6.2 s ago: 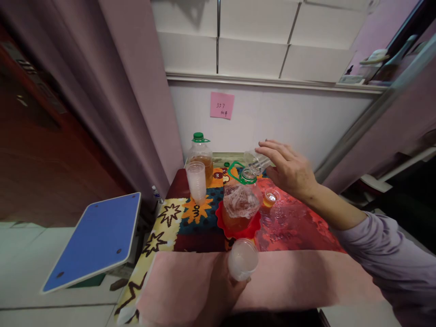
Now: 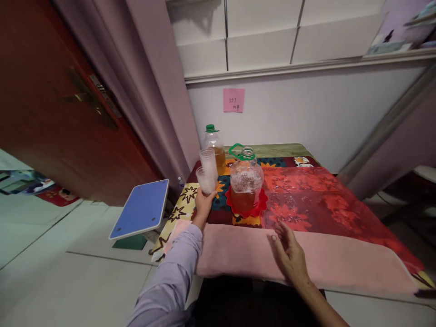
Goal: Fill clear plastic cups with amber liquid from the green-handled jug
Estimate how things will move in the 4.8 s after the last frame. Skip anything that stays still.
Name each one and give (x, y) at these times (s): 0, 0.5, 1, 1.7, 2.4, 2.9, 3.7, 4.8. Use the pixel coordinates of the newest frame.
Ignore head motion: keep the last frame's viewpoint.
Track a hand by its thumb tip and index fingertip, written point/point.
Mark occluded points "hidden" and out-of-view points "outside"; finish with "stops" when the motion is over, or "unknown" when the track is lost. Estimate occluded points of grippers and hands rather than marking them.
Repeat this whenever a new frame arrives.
open green-handled jug with plastic wrap: (245, 183) (245, 183) (246, 178) (191, 208) (190, 203) stops
red scalloped bowl: (247, 209) (247, 209) (247, 209) (247, 209) (247, 197) (253, 201) stops
left hand: (212, 187)/(208, 186) (230, 207)/(214, 195) (251, 194)/(239, 178) (199, 225)/(185, 202) (186, 229)/(170, 220) (225, 242)/(222, 232) (228, 242)/(224, 233) (243, 215)/(236, 206)
right hand: (273, 237)/(278, 222) (267, 233)/(275, 216) (246, 196)/(252, 187) (196, 230)/(209, 199) (264, 198)/(270, 197) (268, 204)/(269, 204) (272, 206)/(273, 204) (276, 205)/(277, 202)

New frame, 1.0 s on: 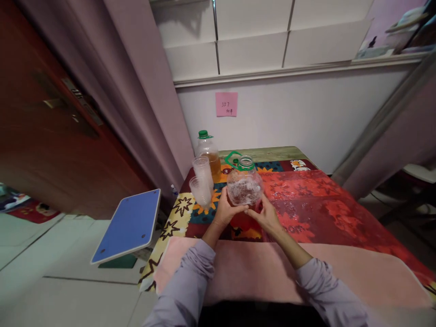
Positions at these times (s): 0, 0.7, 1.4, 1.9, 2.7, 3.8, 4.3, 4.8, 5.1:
open green-handled jug with plastic wrap: (244, 188) (185, 228) (183, 223) stops
red scalloped bowl: (247, 225) (247, 225) (246, 210) (253, 214) (256, 215) stops
left hand: (251, 207)/(236, 188) (194, 248)/(177, 220) (179, 254)/(160, 244) (225, 262)/(220, 251) (228, 262)/(223, 251) (242, 229)/(235, 218) (241, 228)/(233, 219) (258, 199)/(248, 203) (249, 182)/(260, 212)
right hand: (245, 208)/(251, 197) (191, 253)/(204, 215) (264, 208)/(270, 206) (268, 214)/(270, 214) (273, 217)/(274, 213) (277, 216)/(278, 211) (282, 215)/(281, 212) (288, 191)/(273, 208) (298, 178)/(274, 205)

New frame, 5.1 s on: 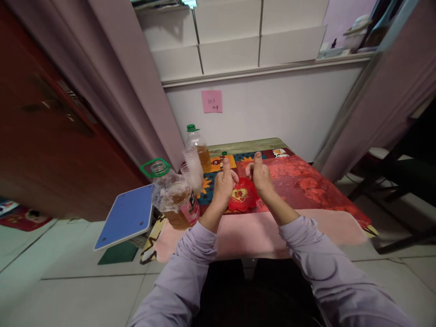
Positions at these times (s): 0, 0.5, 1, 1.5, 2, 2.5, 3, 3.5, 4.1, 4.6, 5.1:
clear plastic cup: hidden hidden hidden hidden hidden hidden hidden (192, 172) (189, 166) (240, 190) (240, 191)
left hand: (225, 158)/(237, 183) (225, 159)/(238, 185) (227, 161)/(237, 186) (231, 224)/(226, 232) (231, 230)/(229, 235) (232, 231)/(229, 235) (232, 231)/(229, 235) (232, 231)/(229, 235) (231, 230)/(228, 236) (229, 226)/(227, 232) (229, 225)/(227, 232)
right hand: (260, 151)/(247, 177) (256, 156)/(246, 184) (256, 156)/(247, 183) (247, 213)/(256, 229) (225, 194)/(226, 200) (193, 156)/(190, 154) (192, 178)/(193, 178) (194, 175)/(196, 178) (192, 169)/(192, 170) (243, 191)/(241, 192) (242, 194)/(244, 179)

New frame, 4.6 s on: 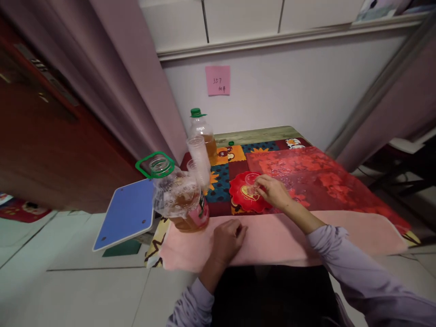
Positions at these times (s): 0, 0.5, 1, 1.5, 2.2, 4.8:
open green-handled jug with plastic wrap: (181, 200) (181, 200) (181, 200) (181, 200) (181, 198) (217, 197)
left hand: (243, 228)/(241, 235) (242, 227)/(241, 234) (242, 226)/(241, 234) (223, 234)/(194, 230) (188, 217)/(172, 193) (219, 214)/(206, 187)
right hand: (257, 188)/(254, 189) (256, 191)/(259, 174) (254, 190)/(259, 173) (231, 210)/(231, 193) (197, 234)/(205, 196) (214, 213)/(208, 196)

